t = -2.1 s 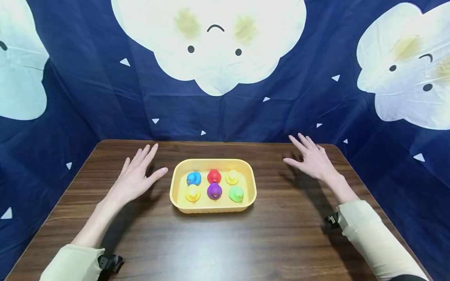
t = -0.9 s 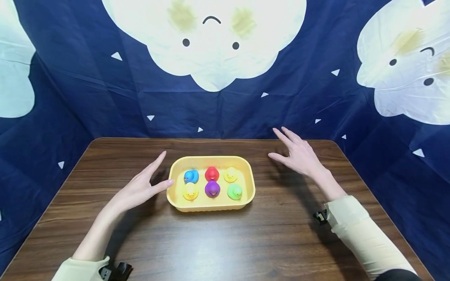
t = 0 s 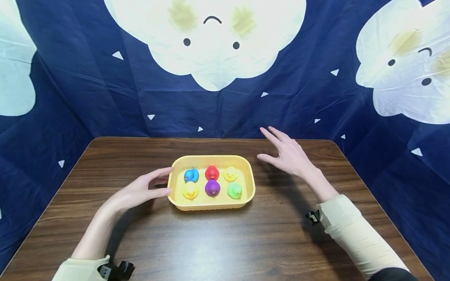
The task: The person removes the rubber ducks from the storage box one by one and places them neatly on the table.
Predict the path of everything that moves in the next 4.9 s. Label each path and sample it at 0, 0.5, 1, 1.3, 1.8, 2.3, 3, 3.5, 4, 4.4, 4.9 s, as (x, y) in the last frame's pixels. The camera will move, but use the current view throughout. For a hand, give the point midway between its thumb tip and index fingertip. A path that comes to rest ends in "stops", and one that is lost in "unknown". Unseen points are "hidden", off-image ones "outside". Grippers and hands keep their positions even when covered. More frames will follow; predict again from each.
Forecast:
right hand: (255, 143) (248, 145) (237, 150) (233, 153) (225, 162) (221, 170) (220, 175) stops

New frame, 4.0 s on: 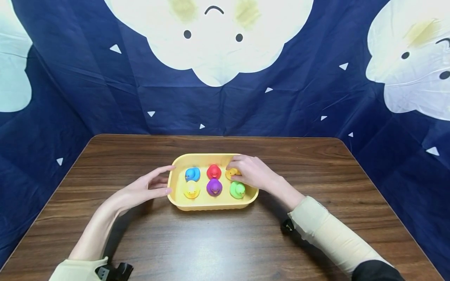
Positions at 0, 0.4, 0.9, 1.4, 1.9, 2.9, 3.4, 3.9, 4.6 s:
yellow rubber duck: (233, 174) (232, 173) (233, 170) (238, 163) (249, 156) (263, 153) (265, 155) (266, 157) (265, 160)
right hand: (222, 176) (222, 175) (224, 174) (230, 166) (242, 157) (257, 155) (259, 156) (260, 158) (260, 161)

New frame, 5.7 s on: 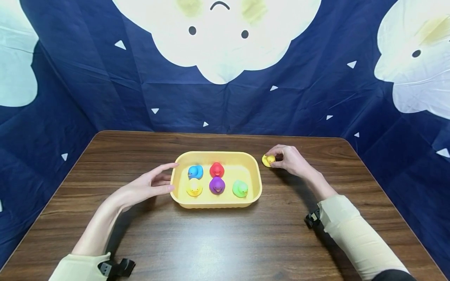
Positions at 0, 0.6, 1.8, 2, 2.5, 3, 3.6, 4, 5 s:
right hand: (263, 161) (262, 161) (263, 149) (261, 149) (255, 150) (250, 155) (244, 165) (240, 171) (236, 182)

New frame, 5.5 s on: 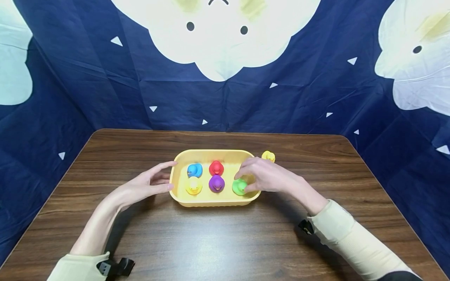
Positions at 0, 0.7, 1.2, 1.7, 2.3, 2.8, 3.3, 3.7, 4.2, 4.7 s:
green rubber duck: (240, 187) (240, 187) (240, 186) (241, 178) (248, 168) (255, 163) (262, 160) (268, 158) (276, 157) (281, 157)
right hand: (234, 188) (235, 192) (233, 191) (235, 183) (241, 171) (248, 165) (256, 162) (262, 160) (269, 159) (275, 157)

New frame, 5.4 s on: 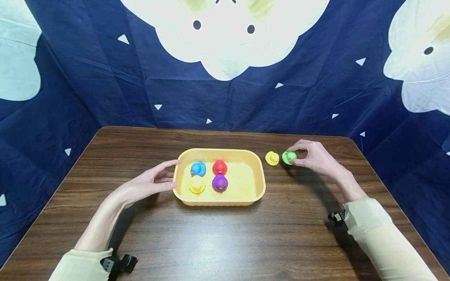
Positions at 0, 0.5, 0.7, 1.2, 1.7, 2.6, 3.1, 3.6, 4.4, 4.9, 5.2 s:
right hand: (283, 157) (283, 158) (283, 158) (282, 160) (282, 159) (287, 146) (279, 142) (271, 143) (250, 146) (230, 155) (221, 161)

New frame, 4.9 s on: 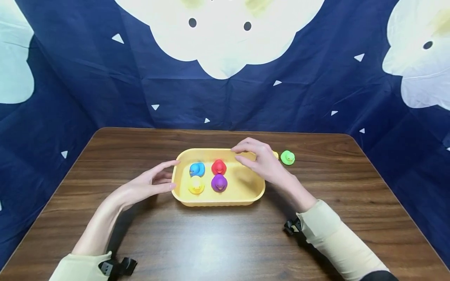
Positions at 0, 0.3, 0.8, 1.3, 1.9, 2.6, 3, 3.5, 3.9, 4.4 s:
right hand: (228, 155) (219, 161) (212, 169) (209, 174) (210, 180) (210, 184) stops

